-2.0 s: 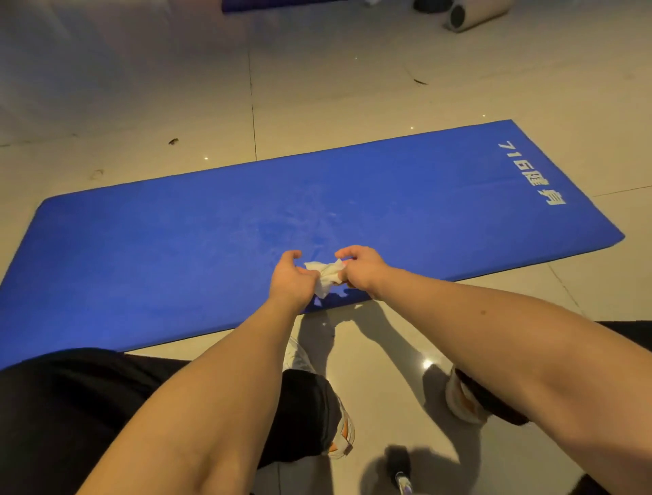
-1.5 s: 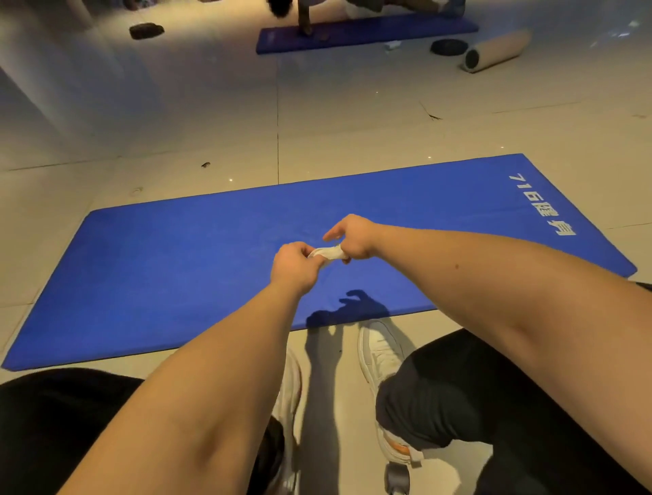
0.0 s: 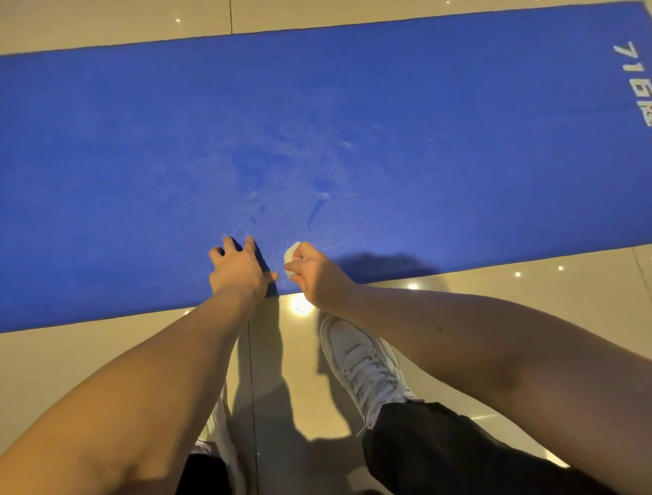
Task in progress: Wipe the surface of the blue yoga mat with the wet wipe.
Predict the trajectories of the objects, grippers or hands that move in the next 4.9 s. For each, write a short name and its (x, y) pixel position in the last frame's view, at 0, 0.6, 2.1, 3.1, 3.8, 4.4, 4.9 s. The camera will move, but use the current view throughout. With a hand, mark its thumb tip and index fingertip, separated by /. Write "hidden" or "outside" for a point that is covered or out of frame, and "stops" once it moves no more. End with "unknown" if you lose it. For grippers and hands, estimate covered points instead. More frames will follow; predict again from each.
white wet wipe: (292, 257) (369, 219) (368, 191) (280, 204) (312, 177) (345, 149) (319, 158)
left hand: (275, 272)/(248, 240) (276, 274)/(249, 244) (277, 261)/(238, 228) (267, 252)/(226, 210) (256, 224)/(217, 203) (258, 228)/(219, 192) (258, 227)/(217, 188)
right hand: (308, 276)/(302, 279) (370, 227)/(364, 232) (364, 203)/(360, 202) (299, 220)/(282, 228) (317, 202)/(309, 197) (344, 189)/(342, 172) (318, 193)/(312, 169)

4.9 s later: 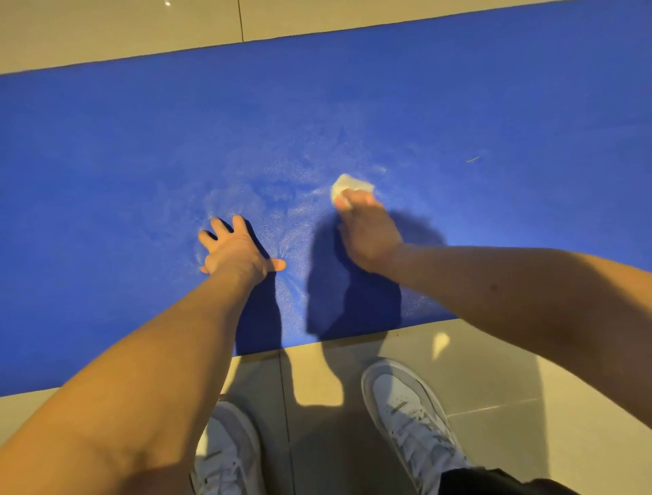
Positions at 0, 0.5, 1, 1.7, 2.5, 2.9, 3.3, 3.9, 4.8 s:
white wet wipe: (350, 188) (307, 207) (359, 167) (361, 157) (365, 149) (308, 166) (370, 133) (372, 118) (362, 95)
left hand: (285, 266)/(237, 223) (280, 243)/(240, 203) (283, 246)/(240, 205) (285, 244)/(240, 203) (285, 244)/(239, 202) (282, 221)/(234, 194) (276, 215)/(224, 166) (262, 196)/(222, 169) (265, 198)/(228, 163)
right hand: (351, 227)/(342, 199) (295, 253)/(297, 229) (339, 207)/(347, 179) (340, 191)/(352, 171) (333, 189)/(350, 158) (305, 210)/(304, 175) (343, 169)/(364, 144) (351, 156)/(366, 123) (333, 124)/(355, 97)

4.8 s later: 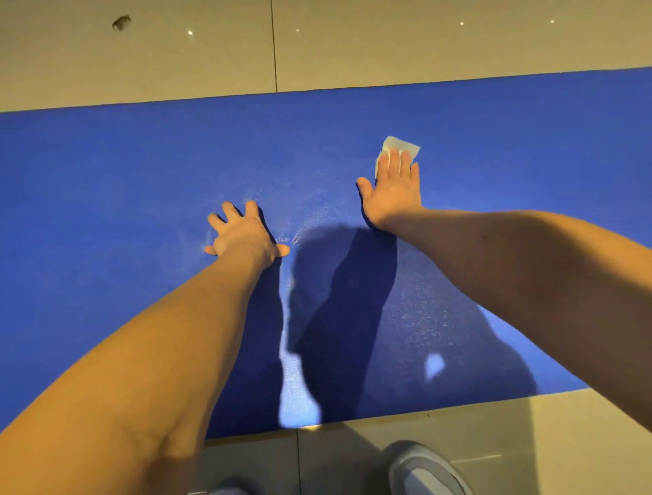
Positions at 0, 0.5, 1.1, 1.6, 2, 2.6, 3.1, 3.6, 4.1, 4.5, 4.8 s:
white wet wipe: (396, 154) (356, 154) (304, 170) (333, 134) (348, 117) (293, 103) (295, 99) (371, 105) (301, 166) (316, 180) (267, 240)
left hand: (289, 253)/(253, 213) (288, 253)/(252, 212) (287, 241)/(247, 205) (287, 240)/(245, 183) (289, 241)/(249, 193) (292, 240)/(250, 191) (291, 239)/(248, 187) (288, 237)/(245, 186) (281, 237)/(240, 199) (257, 269)/(232, 241) (249, 293)/(233, 269)
right hand: (365, 181)/(388, 155) (336, 189)/(351, 154) (293, 215)/(291, 179) (302, 167)/(323, 136) (328, 149)/(343, 121) (278, 136)/(289, 106) (271, 128)/(289, 106) (348, 132)/(368, 109) (288, 200)/(295, 170) (295, 214)/(309, 186) (278, 276)/(262, 245)

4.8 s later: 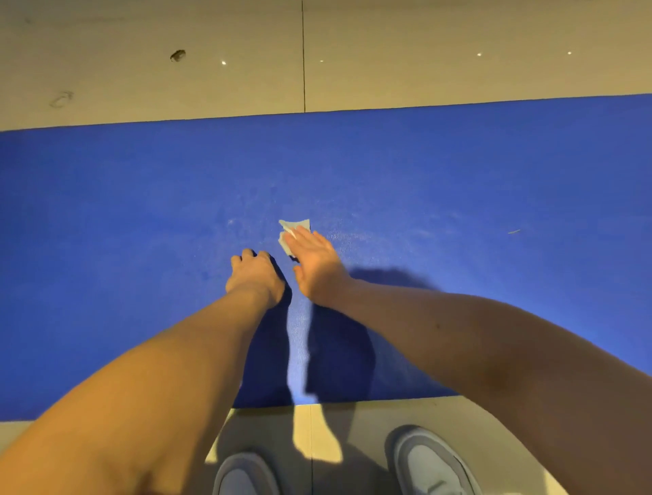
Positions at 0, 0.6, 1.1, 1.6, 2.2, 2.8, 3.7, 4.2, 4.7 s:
white wet wipe: (293, 234) (317, 301) (322, 337) (275, 382) (325, 342) (302, 355) (287, 377) (317, 376) (338, 351)
left hand: (275, 280)/(261, 259) (304, 305)/(293, 311) (295, 356)/(280, 355) (249, 394)/(243, 390) (294, 355)/(287, 337) (270, 367)/(249, 314) stops
right hand: (301, 266)/(288, 238) (327, 299)/(334, 291) (361, 327)/(352, 323) (324, 373)/(346, 398) (351, 316)/(354, 327) (306, 364)/(300, 365) (295, 391)/(290, 396) (330, 384)/(319, 385) (347, 368)/(349, 369)

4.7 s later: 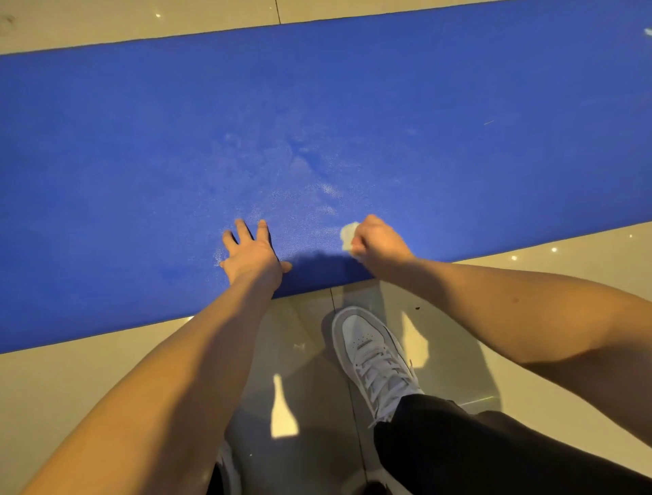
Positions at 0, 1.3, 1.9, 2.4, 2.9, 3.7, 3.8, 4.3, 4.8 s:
white wet wipe: (350, 237) (287, 239) (309, 203) (351, 171) (276, 201) (281, 177) (315, 150) (271, 170) (310, 132)
left hand: (288, 264)/(260, 220) (284, 256)/(241, 206) (283, 259)/(242, 208) (283, 257)/(242, 208) (266, 230)/(231, 178) (268, 233)/(231, 177) (268, 232)/(232, 178) (266, 233)/(231, 180) (252, 194)/(214, 164)
right hand: (361, 250)/(363, 250) (307, 262)/(299, 268) (309, 237)/(311, 226) (362, 189)/(354, 183) (276, 210)/(279, 213) (286, 190)/(280, 194) (315, 169)/(310, 166) (279, 200)/(277, 207) (307, 150)/(300, 146)

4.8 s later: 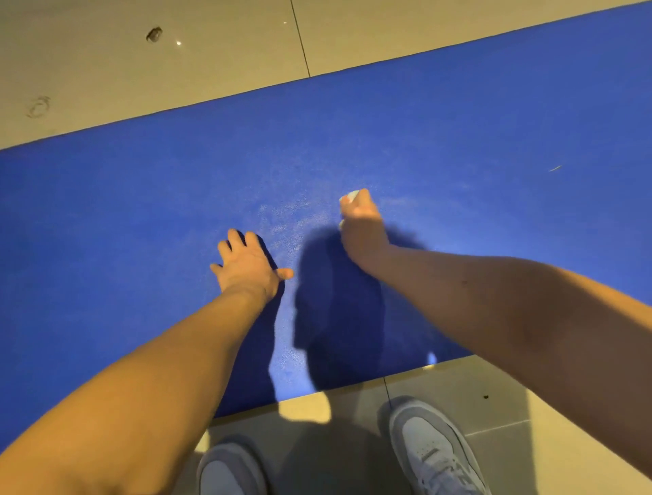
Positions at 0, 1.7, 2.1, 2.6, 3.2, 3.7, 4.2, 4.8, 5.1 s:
white wet wipe: (350, 198) (285, 185) (349, 140) (296, 162) (276, 173) (313, 137) (331, 112) (310, 104) (273, 118)
left hand: (291, 270)/(250, 240) (274, 232)/(246, 203) (275, 233)/(244, 201) (277, 234)/(239, 195) (277, 233)/(233, 176) stops
right hand: (348, 217)/(340, 214) (305, 206)/(295, 213) (356, 159)/(346, 151) (307, 177)/(305, 173) (299, 202)/(283, 191) (297, 167)/(307, 149) (313, 141)/(324, 113) (297, 137)/(305, 110) (255, 152)/(264, 127)

